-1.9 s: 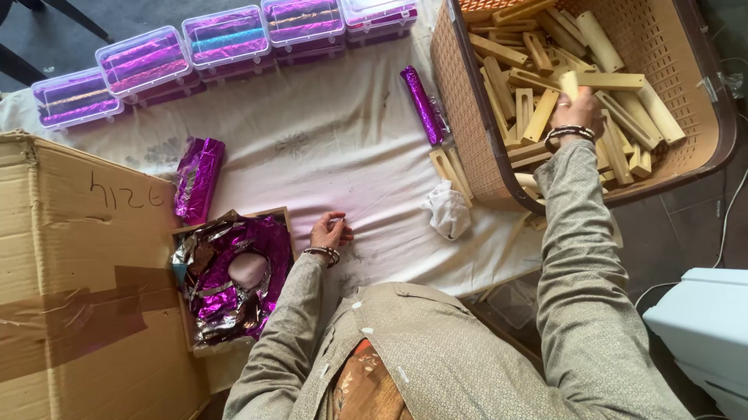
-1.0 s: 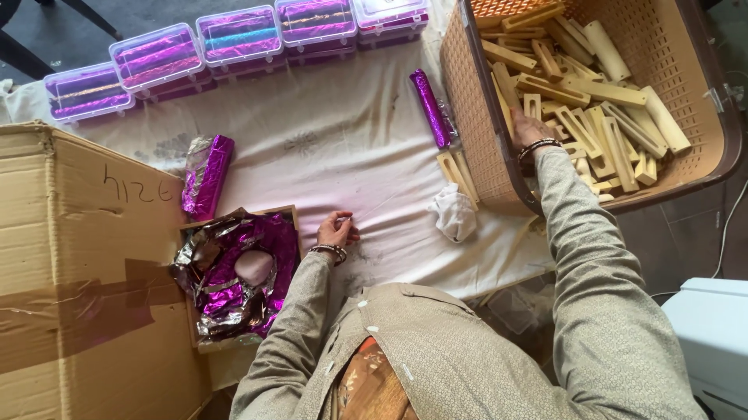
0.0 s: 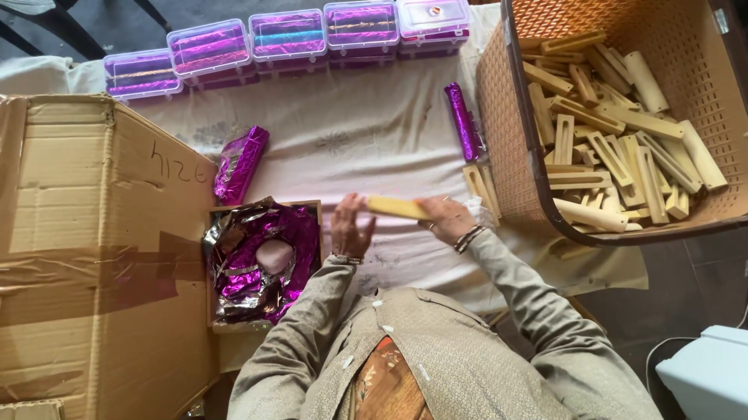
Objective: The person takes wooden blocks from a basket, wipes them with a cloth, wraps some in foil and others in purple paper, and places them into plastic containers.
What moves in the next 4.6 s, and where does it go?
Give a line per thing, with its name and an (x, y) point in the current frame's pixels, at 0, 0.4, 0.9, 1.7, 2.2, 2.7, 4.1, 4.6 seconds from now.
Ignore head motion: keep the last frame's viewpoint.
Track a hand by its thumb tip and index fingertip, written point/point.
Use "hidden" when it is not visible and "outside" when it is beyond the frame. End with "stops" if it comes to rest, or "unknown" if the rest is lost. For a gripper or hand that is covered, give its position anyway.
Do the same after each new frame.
slotted wooden block: (395, 207) (401, 220) (414, 205) (429, 195) (375, 177) (373, 192) (379, 183) (422, 206)
slotted wooden block: (395, 212) (401, 227) (400, 225) (399, 222) (399, 222) (414, 217) (378, 179) (413, 204)
crumpled white cloth: (470, 211) (465, 219) (433, 217) (429, 202) (460, 203) (457, 206) (455, 220) hidden
left hand: (373, 213)/(361, 196) (382, 230)/(377, 214) (393, 223)/(399, 232) (418, 224)/(411, 213) (370, 199)/(360, 188) (401, 226)/(395, 217) (369, 204)/(361, 189) (415, 231)/(413, 223)
right hand: (419, 220)/(418, 201) (449, 231)/(461, 202) (432, 226)/(440, 213) (432, 178)/(423, 183) (445, 202)/(468, 189) (450, 206)/(460, 196) (444, 222)/(461, 205) (423, 213)/(426, 207)

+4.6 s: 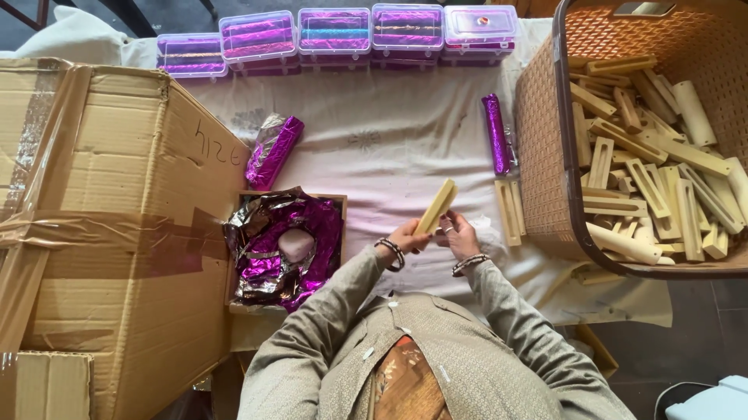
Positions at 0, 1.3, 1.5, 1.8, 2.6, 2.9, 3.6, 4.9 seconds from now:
slotted wooden block: (438, 210) (423, 233) (425, 233) (416, 241) (415, 221) (431, 204) (419, 220) (415, 214)
slotted wooden block: (432, 207) (421, 238) (423, 239) (416, 248) (415, 226) (417, 221) (412, 232) (415, 221)
left hand: (430, 234)/(428, 225) (403, 238)/(404, 230) (405, 241)/(407, 231) (406, 253)/(409, 239) (396, 233)/(402, 216) (394, 216)/(397, 207) (395, 226)/(394, 205) (399, 229)/(403, 205)
right hand: (440, 217)/(443, 211) outside/(509, 6) (416, 171)/(415, 153) (423, 252)/(425, 227) (443, 236)/(427, 212) (441, 216)/(440, 204) (432, 232)/(428, 214) (422, 230)/(427, 202)

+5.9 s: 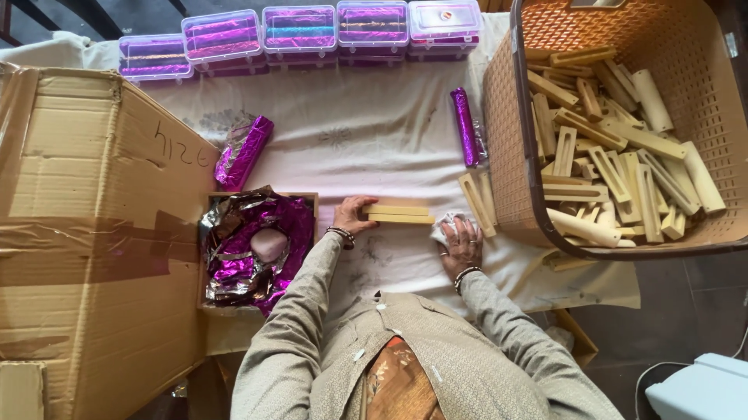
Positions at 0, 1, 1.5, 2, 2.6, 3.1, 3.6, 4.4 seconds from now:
slotted wooden block: (397, 210) (392, 211) (384, 220) (399, 215) (397, 212) (406, 206) (397, 202) (388, 212)
slotted wooden block: (400, 219) (393, 219) (385, 228) (400, 222) (398, 222) (403, 217) (400, 214) (387, 219)
crumpled white cloth: (451, 232) (443, 214) (405, 211) (382, 220) (445, 231) (453, 236) stops
left hand: (377, 226)/(376, 199) (377, 228)/(371, 209) (375, 234)/(371, 216) (374, 234)/(366, 217) (383, 232)/(377, 216) (389, 230)/(369, 196) (379, 224)/(367, 199) (385, 221)/(379, 198)
right hand: (436, 242)/(444, 222) (438, 223)/(437, 204) (394, 219)/(396, 203) (379, 230)/(374, 213) (428, 242)/(440, 212) (398, 225)/(408, 207) (397, 222)/(401, 204) (403, 216)/(391, 203)

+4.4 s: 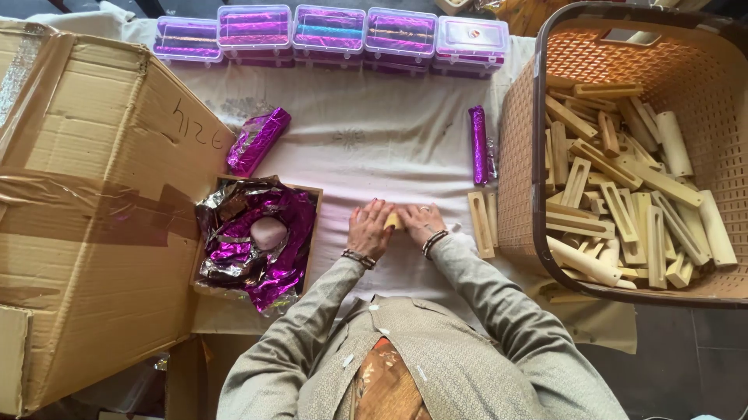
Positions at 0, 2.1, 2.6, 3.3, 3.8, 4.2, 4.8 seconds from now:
slotted wooden block: (395, 217) (406, 213) (406, 213) (406, 213) (406, 213) (397, 215) (423, 194)
slotted wooden block: (394, 224) (407, 222) (407, 222) (407, 222) (407, 222) (397, 223) (416, 200)
crumpled white cloth: (463, 241) (463, 241) (463, 241) (390, 211) (453, 226) (471, 234) (471, 234)
left hand: (391, 225)/(388, 202) (382, 231)/(388, 209) (385, 228)/(389, 206) (387, 228)/(385, 208) (386, 227)/(390, 205) (387, 233)/(381, 202) (385, 236)/(366, 208)

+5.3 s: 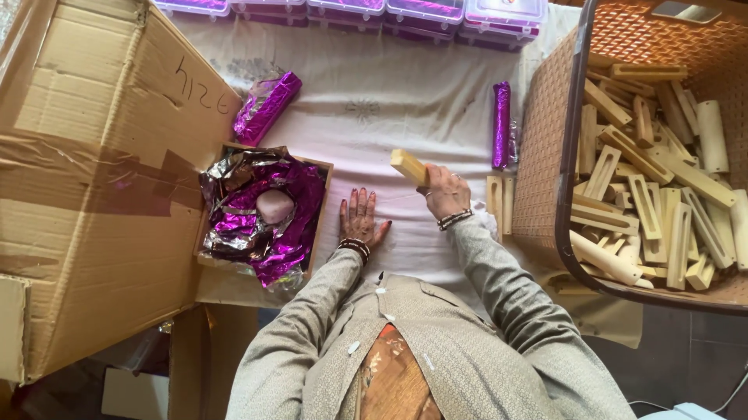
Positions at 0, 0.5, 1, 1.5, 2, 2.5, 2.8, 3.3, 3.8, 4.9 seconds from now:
slotted wooden block: (413, 165) (417, 180) (404, 178) stops
smooth pale pink stone: (275, 207) (275, 207) (275, 207) (272, 197) (266, 198) (259, 198) (270, 195) (276, 189) hidden hidden
left hand: (387, 221)/(371, 192) (385, 220)/(369, 191) (384, 218)/(367, 187) (295, 202)/(287, 187) (277, 204)/(261, 183) (259, 193)/(251, 179) (276, 201)/(260, 180) (279, 201)/(264, 176) (308, 210)/(280, 175) (308, 206)/(281, 175)
right hand: (420, 188)/(429, 168) (422, 201)/(437, 169) (439, 236)/(442, 217) (388, 208)/(394, 201) (299, 221)/(286, 201) (302, 214)/(296, 209) (307, 218)/(295, 217) (314, 206)/(313, 205) (316, 215)/(325, 213) (312, 202)/(317, 209)

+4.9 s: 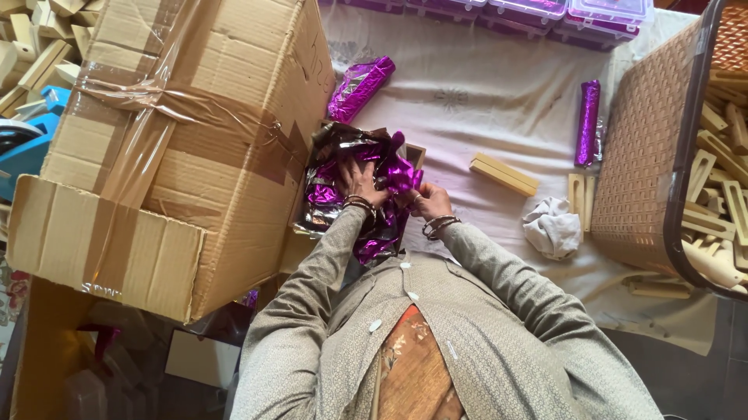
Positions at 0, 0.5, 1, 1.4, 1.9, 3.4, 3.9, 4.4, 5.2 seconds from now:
slotted wooden block: (505, 171) (505, 171) (505, 171) (505, 171) (505, 171) (516, 173) (491, 176) (522, 144) (485, 184)
slotted wooden block: (501, 178) (501, 178) (501, 178) (501, 178) (501, 178) (511, 180) (486, 184) (516, 150) (482, 192)
purple and silver foil sheet: (401, 177) (400, 193) (461, 178) (494, 181) (507, 179) (459, 152) (483, 178) (480, 178) (479, 161)
left hand: (397, 191)/(371, 158) (362, 180)/(373, 161) (373, 193)/(366, 159) (390, 167)/(376, 148) (484, 212)/(487, 187) (461, 199)/(465, 187) (484, 249)/(489, 218) (490, 257)/(499, 224) (467, 230)/(465, 208)
right hand: (409, 188)/(412, 195) (413, 191)/(417, 197) (520, 180)/(516, 176) (520, 203)/(519, 196) (540, 204)/(541, 196) (526, 200)/(536, 179) (510, 195)/(515, 177) (531, 174)/(545, 160) (503, 206)/(508, 185)

